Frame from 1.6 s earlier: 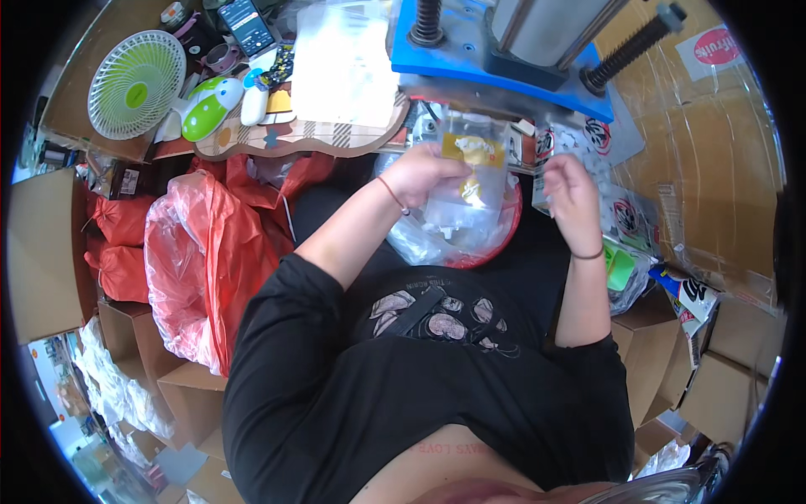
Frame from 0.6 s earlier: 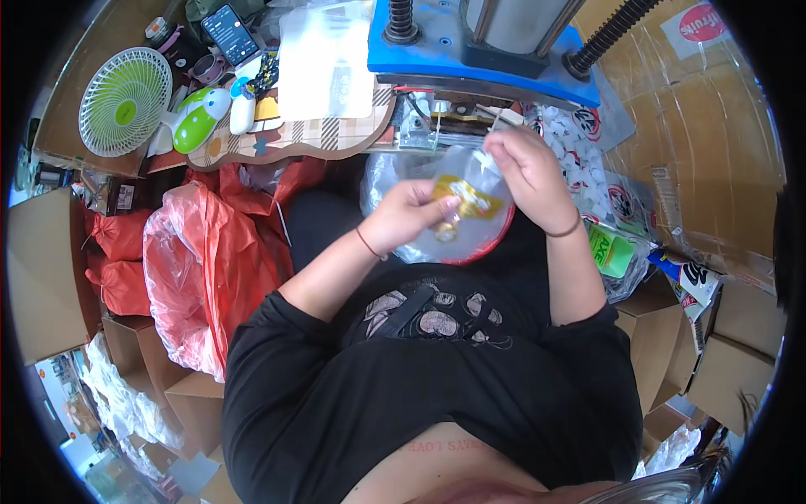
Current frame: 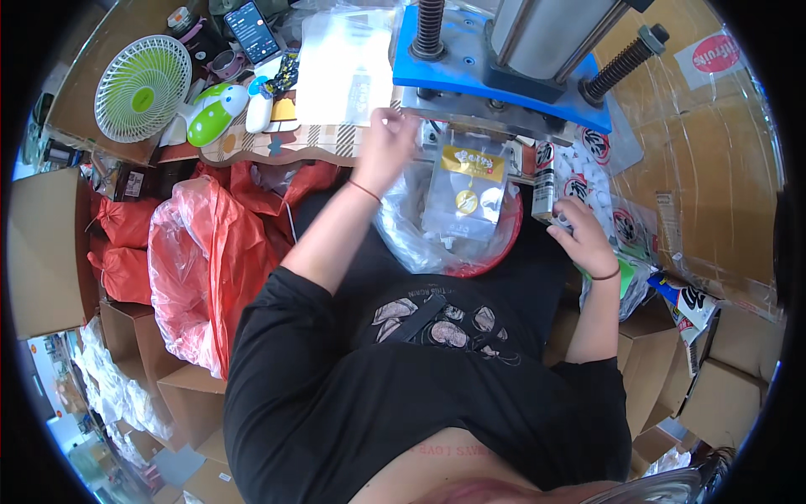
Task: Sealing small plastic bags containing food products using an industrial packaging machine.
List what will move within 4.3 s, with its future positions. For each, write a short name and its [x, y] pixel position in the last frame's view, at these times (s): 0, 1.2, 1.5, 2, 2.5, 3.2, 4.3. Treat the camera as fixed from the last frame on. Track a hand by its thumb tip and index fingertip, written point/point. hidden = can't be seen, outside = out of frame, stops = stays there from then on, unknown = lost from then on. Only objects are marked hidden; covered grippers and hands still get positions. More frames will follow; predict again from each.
clear pouch with gold label: [345, 73] [471, 196] [470, 191] [470, 191] hidden hidden hidden
clear pouch with gold label: hidden [350, 73] [346, 72] [447, 184] [489, 238] [472, 194] hidden
white plastic spout: hidden hidden hidden [501, 205] [511, 185] hidden hidden
left hand: [416, 126]/[397, 106] [473, 188]/[478, 188] [394, 114]/[365, 84] [419, 189]/[412, 198] [483, 238]/[490, 232] [503, 435]/[520, 418] [403, 95]/[384, 70]
right hand: [552, 228]/[556, 206] [559, 205]/[568, 188] [568, 236]/[567, 215] [514, 195]/[512, 191] [532, 181]/[528, 170] [562, 171]/[570, 149] [579, 178]/[589, 147]

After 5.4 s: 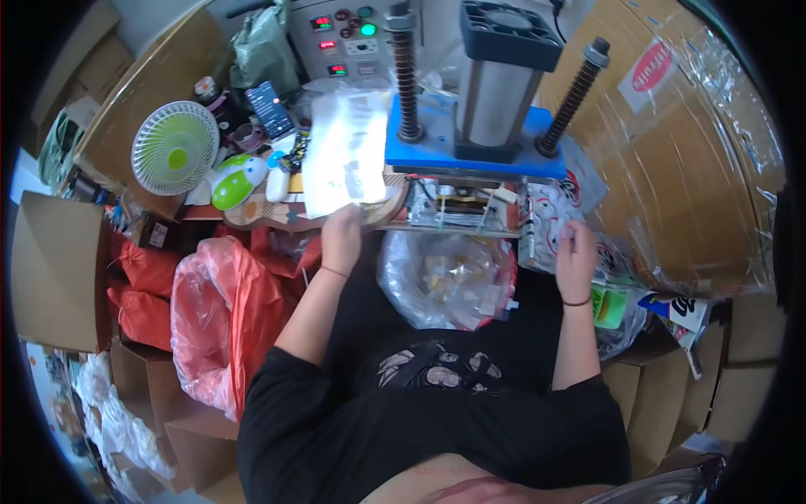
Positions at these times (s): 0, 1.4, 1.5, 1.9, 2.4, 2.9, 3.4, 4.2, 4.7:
clear pouch with gold label: [345, 157] [465, 249] [465, 249] hidden hidden hidden hidden hidden hidden
clear pouch with gold label: hidden [348, 164] [363, 193] [467, 264] [469, 254] [461, 249] hidden hidden hidden
clear pouch with gold label: hidden hidden hidden [352, 165] [352, 165] [366, 196] [456, 271] [463, 257] [461, 250]
white plastic spout: hidden [562, 233] [563, 229] [487, 226] [470, 199] hidden hidden hidden hidden
white plastic spout: hidden hidden hidden hidden [552, 236] [530, 243] [464, 230] [465, 201] hidden
left hand: [374, 223]/[378, 215] [367, 193]/[344, 171] [369, 212]/[354, 193] [439, 265]/[435, 268] [470, 254]/[475, 252] [373, 214]/[366, 203] [455, 271]/[454, 275] [461, 255]/[467, 249] [382, 210]/[369, 197]
right hand: [564, 231]/[567, 224] [562, 237]/[561, 220] [565, 235]/[563, 220] [488, 232]/[486, 225] [548, 227]/[545, 213] [529, 244]/[528, 240] [480, 224]/[479, 222] [536, 241]/[545, 232] [554, 260]/[555, 248]

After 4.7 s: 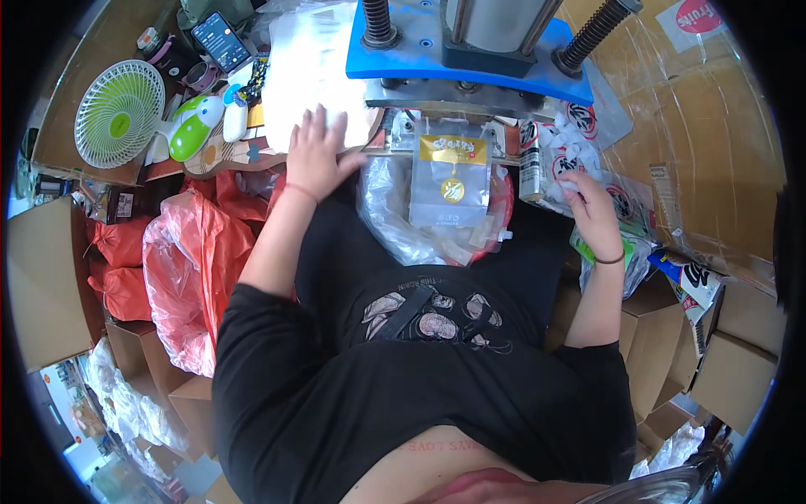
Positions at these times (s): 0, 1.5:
clear pouch with gold label: [317, 94] [457, 178]

